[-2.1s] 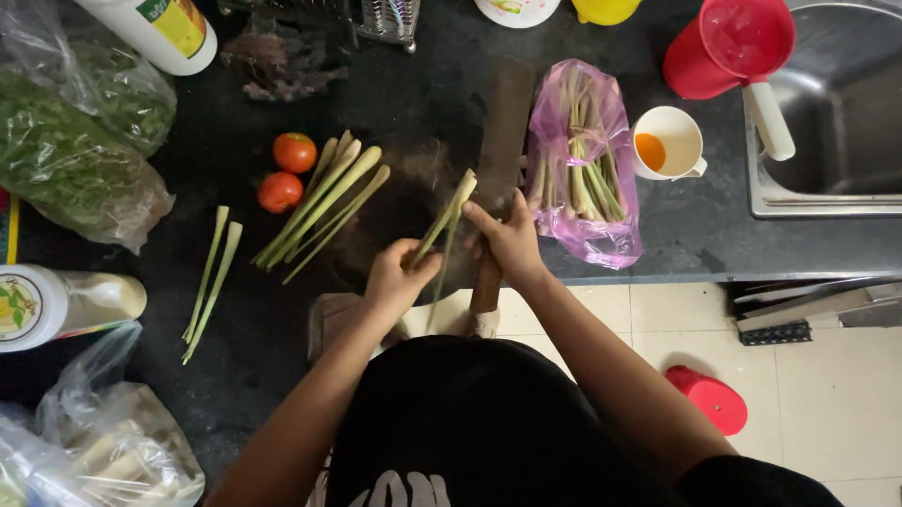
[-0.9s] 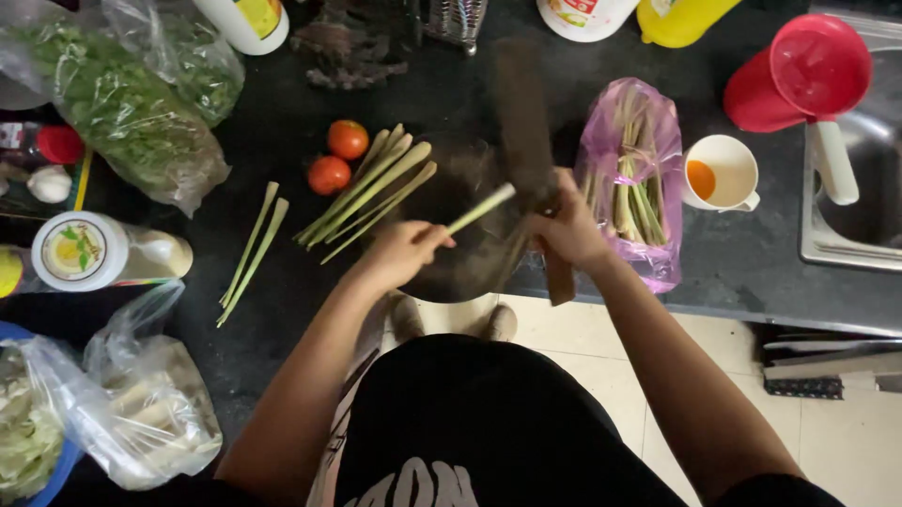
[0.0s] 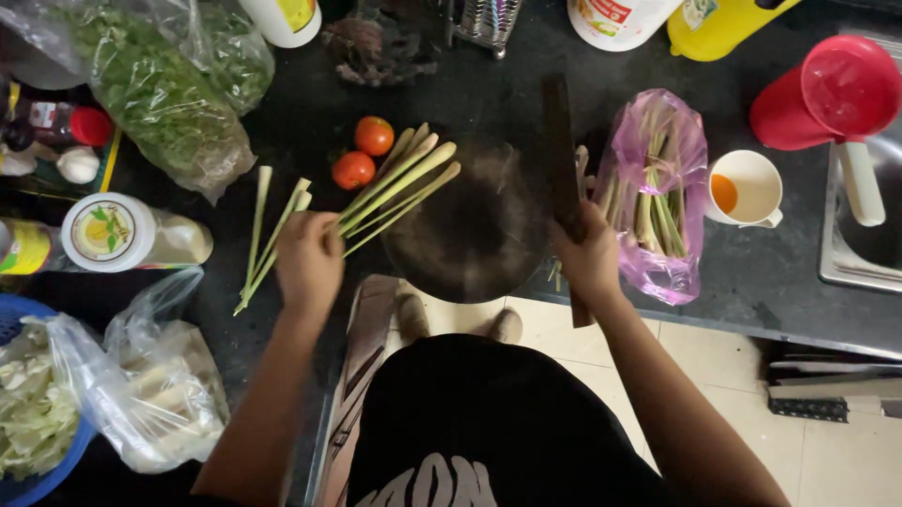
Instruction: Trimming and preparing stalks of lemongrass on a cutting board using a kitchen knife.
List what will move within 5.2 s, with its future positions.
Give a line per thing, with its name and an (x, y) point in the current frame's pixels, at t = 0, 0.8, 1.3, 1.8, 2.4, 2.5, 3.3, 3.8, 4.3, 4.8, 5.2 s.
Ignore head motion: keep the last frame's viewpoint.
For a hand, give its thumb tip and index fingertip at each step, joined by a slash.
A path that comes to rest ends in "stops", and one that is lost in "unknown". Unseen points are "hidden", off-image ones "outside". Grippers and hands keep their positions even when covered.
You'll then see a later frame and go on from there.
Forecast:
large knife with wooden handle: (567, 194) (561, 223) (545, 201) (531, 199) (577, 204) (562, 200) (541, 209) (571, 219) (562, 224) (544, 208) (530, 197)
lemongrass stalk: (404, 206) (439, 218) (471, 229) (467, 225) (497, 225) (505, 233) (401, 186) (275, 228) (286, 234) stops
thick lemongrass stalk: (397, 186) (397, 186) (397, 186) (397, 186) (397, 186) (397, 186) (397, 186) (397, 186) (408, 183) (473, 227) (475, 231)
left hand: (332, 224)/(331, 219) (410, 236)/(407, 228) (441, 246)/(444, 237) (445, 238)/(447, 228) (467, 257)/(478, 255) (480, 262)/(493, 262) (376, 236)/(384, 229) (252, 255)/(241, 241) (387, 206)/(386, 194) (441, 247)/(446, 232) (446, 248)/(450, 234)
right hand: (552, 227)/(565, 208) (558, 247)/(569, 231) (546, 233)/(555, 216) (538, 233)/(546, 222) (544, 224)/(554, 217) (531, 222)/(541, 213) (529, 242)/(534, 234) (569, 241)/(577, 231) (556, 248)/(566, 240) (548, 245)/(557, 230) (536, 232)/(545, 215)

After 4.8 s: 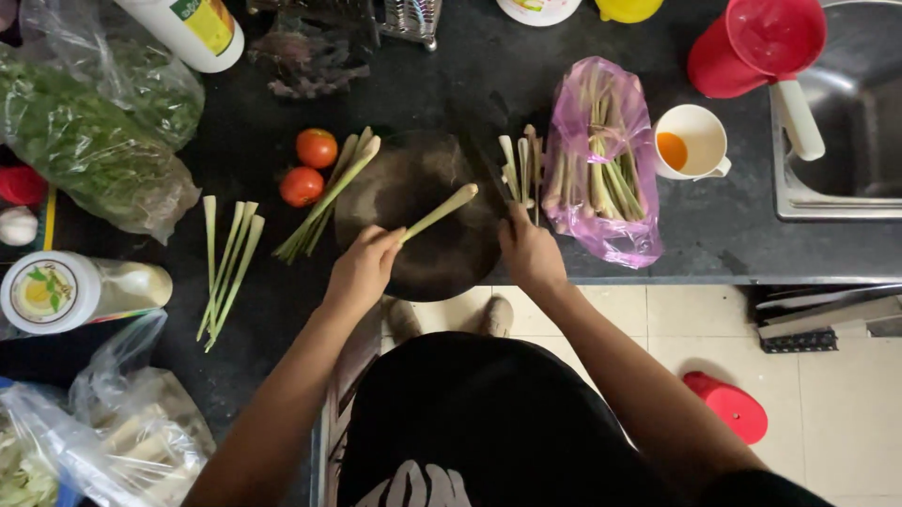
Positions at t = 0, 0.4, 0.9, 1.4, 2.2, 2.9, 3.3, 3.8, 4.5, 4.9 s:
large knife with wooden handle: (495, 190) (479, 181) (477, 188) (477, 191) (498, 193) (534, 164) (555, 153) (601, 147) (610, 157) (587, 161)
thick lemongrass stalk: (426, 221) (428, 224) (426, 227) (428, 228) (448, 218) (455, 212) (496, 199) (503, 221) (504, 226) (482, 226)
left hand: (398, 246)/(401, 230) (402, 247)/(405, 232) (401, 246)/(405, 232) (402, 251)/(402, 237) (419, 247)/(430, 244) (439, 238)/(455, 243) (488, 216)/(494, 213) (479, 252)/(488, 266) (468, 258)/(489, 260) (449, 250)/(470, 250)
right hand: (505, 226)/(512, 210) (490, 216)/(496, 197) (490, 222)/(498, 211) (490, 227)/(501, 218) (503, 217)/(515, 211) (540, 183)/(539, 154) (549, 184)/(555, 176) (555, 177)/(556, 185) (554, 190)/(555, 185) (534, 201)/(540, 204)

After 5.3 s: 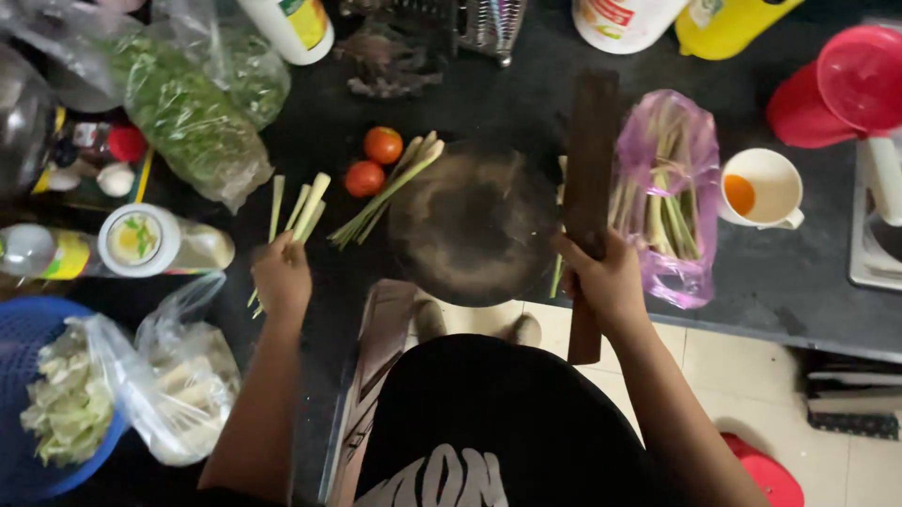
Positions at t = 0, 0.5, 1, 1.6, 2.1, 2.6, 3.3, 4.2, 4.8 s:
large knife with wooden handle: (586, 211) (575, 221) (599, 207) (537, 218) (527, 215) (544, 223) (575, 189) (617, 167) (634, 160)
thick lemongrass stalk: (302, 223) (275, 245) stops
lemongrass stalk: (392, 187) (392, 187) (457, 220) (473, 234) (467, 235) (477, 235) (507, 228) (517, 221) (537, 232)
left hand: (297, 242)/(289, 232) (340, 221)/(337, 210) (419, 232)/(425, 219) (438, 247)/(450, 237) (433, 248)/(443, 238) (437, 255)/(442, 242) (485, 268)/(497, 262) (481, 257)/(499, 250) (489, 269)/(504, 255)
right hand: (558, 241)/(568, 245) (558, 248)/(562, 248) (586, 250)/(587, 248) (540, 244)/(551, 236) (535, 245)/(544, 236) (545, 238)/(557, 225) (537, 218)/(556, 210) (583, 203)/(597, 193) (590, 197)/(601, 191)

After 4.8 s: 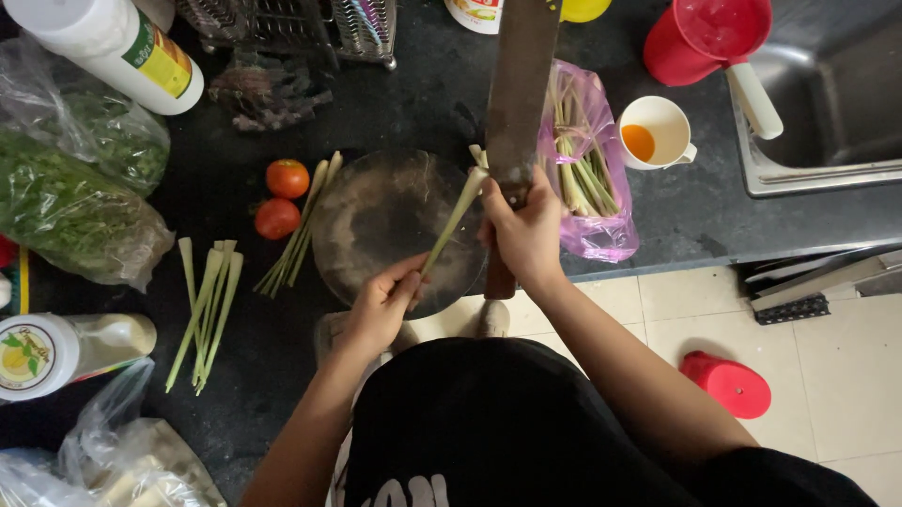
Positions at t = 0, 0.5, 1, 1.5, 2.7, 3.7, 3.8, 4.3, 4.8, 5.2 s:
large knife with wooden handle: (514, 138) (518, 137) (528, 138) (497, 160) (490, 135) (487, 190) (480, 209) (460, 194) (449, 195) (449, 207)
lemongrass stalk: (450, 228) (449, 227) (453, 235) (447, 246) (210, 281) (214, 309) stops
lemongrass stalk: (309, 217) (309, 217) (309, 217) (309, 217) (309, 217) (365, 229) (393, 245) (397, 239) (391, 229) (396, 244)
left hand: (418, 275)/(430, 257) (415, 277)/(427, 258) (421, 281)/(439, 265) (415, 300)/(432, 267) (213, 306)/(193, 301) (326, 287)/(326, 271) (348, 287)/(351, 271) (348, 281)/(354, 264) (345, 275)/(345, 259) (353, 284)/(355, 268)
right hand: (486, 183)/(495, 175) (488, 180)/(489, 182) (494, 178)/(496, 176) (478, 196)/(480, 190) (473, 173)/(486, 163) (484, 233)/(490, 216) (480, 233)/(486, 220) (463, 221)/(475, 218) (464, 228)/(473, 220) (466, 235)/(474, 226)

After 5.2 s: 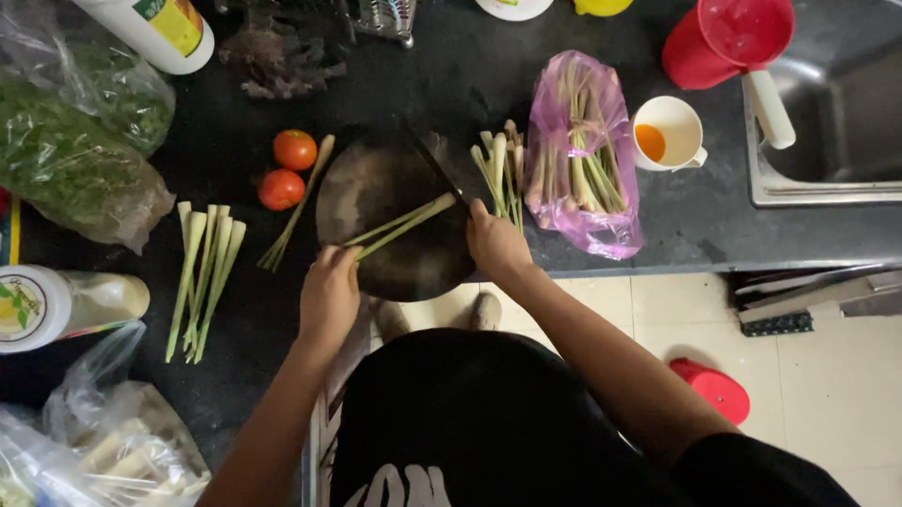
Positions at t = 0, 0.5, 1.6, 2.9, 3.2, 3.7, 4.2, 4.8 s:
large knife with wooden handle: (457, 194) (515, 182) (544, 149) (549, 140) (544, 150) (513, 167) (506, 173) (484, 186)
lemongrass stalk: (400, 227) (416, 221) (427, 212) (455, 208) (460, 211) (463, 228) (453, 232) (436, 241)
left hand: (354, 264)/(357, 248) (366, 259)/(365, 247) (390, 273)/(394, 256) (392, 257)/(390, 241) (405, 273)/(413, 259) (412, 291)/(430, 293) (427, 274)/(430, 255) (421, 241)/(434, 243)
right hand: (472, 224)/(480, 216) (491, 201)/(499, 191) (517, 176)/(533, 165) (516, 171)/(524, 166) (512, 167)/(523, 159) (495, 190)/(497, 173) (479, 200)/(488, 183) (462, 206)/(468, 195)

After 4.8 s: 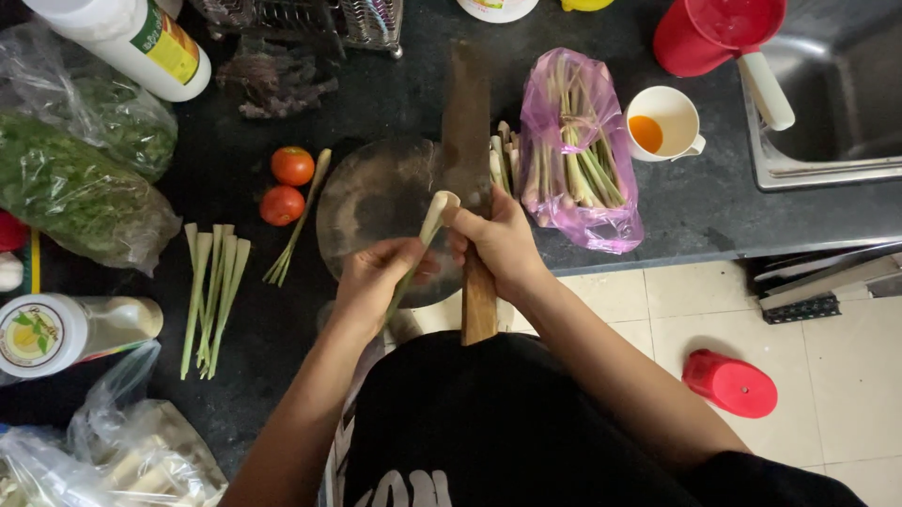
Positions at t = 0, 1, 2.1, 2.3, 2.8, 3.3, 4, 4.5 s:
large knife with wooden handle: (469, 186) (529, 108) (480, 187) (457, 173) (448, 187) (449, 197) (481, 174) (476, 185)
lemongrass stalk: (423, 242) (224, 262) (205, 286) stops
thin lemongrass stalk: (303, 214) (303, 214) (391, 228) (402, 232) (398, 231) (399, 241) (423, 208) (452, 179)
left hand: (414, 244)/(427, 246) (216, 271)/(208, 273) (351, 267)/(354, 255) (361, 264)/(366, 254) (360, 264)/(364, 253) (361, 268)/(363, 257) (388, 270)/(391, 261) (420, 247)/(430, 228)
right hand: (448, 207)/(455, 195) (501, 127)/(517, 109) (485, 213)/(491, 195) (474, 207)/(478, 190) (460, 217)/(469, 205) (461, 219)/(470, 206) (454, 191)/(461, 181) (441, 210)/(456, 200)

